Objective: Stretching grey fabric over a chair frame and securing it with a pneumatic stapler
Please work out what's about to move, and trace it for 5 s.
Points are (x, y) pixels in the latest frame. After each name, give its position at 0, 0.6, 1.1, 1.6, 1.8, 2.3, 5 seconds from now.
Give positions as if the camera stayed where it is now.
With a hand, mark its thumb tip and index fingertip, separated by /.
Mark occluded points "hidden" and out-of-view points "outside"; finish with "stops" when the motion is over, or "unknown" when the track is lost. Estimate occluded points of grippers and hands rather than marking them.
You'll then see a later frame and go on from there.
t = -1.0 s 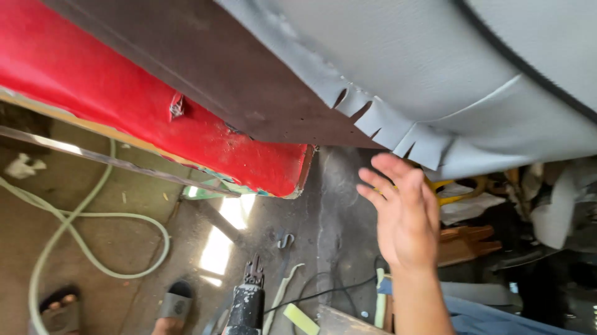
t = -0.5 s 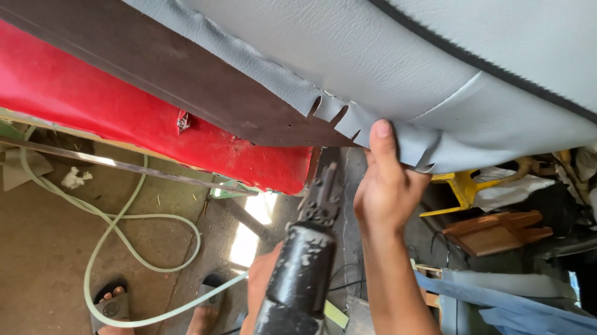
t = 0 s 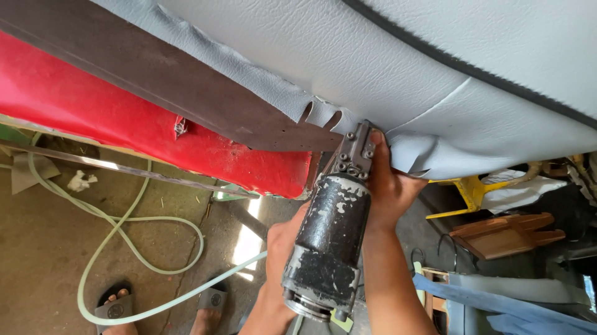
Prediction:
grey vinyl seat cover: (401, 79) (399, 82) (398, 83) (395, 75) (391, 74) (390, 73) hidden
left hand: outside/(337, 287) (330, 248)/(332, 196) (315, 239)/(326, 211) (337, 255)/(340, 230) (344, 253)/(331, 237) (345, 256)/(338, 233) unknown
right hand: (366, 135)/(420, 129) (375, 150)/(416, 139) (374, 141)/(409, 125) (389, 147)/(407, 159) (383, 145)/(405, 150) (389, 150)/(377, 159) unknown

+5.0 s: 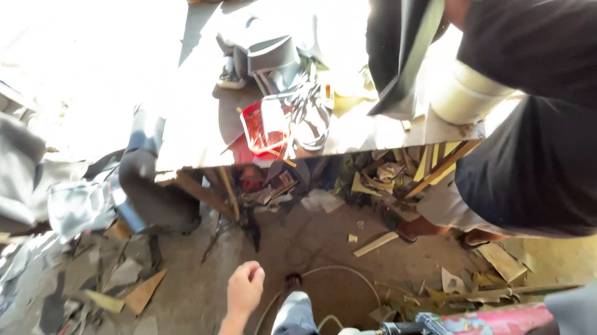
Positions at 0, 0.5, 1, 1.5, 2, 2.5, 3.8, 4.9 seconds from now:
black pneumatic stapler: hidden hidden (370, 257) (351, 266) (337, 312) outside outside outside
strip of staples: hidden hidden hidden hidden (256, 131) (299, 253) hidden hidden
left hand: (259, 270)/(260, 267) (272, 138)/(264, 140) (255, 129)/(253, 133) (256, 137)/(247, 139) (248, 136)/(247, 138) (302, 254)/(315, 256) outside outside

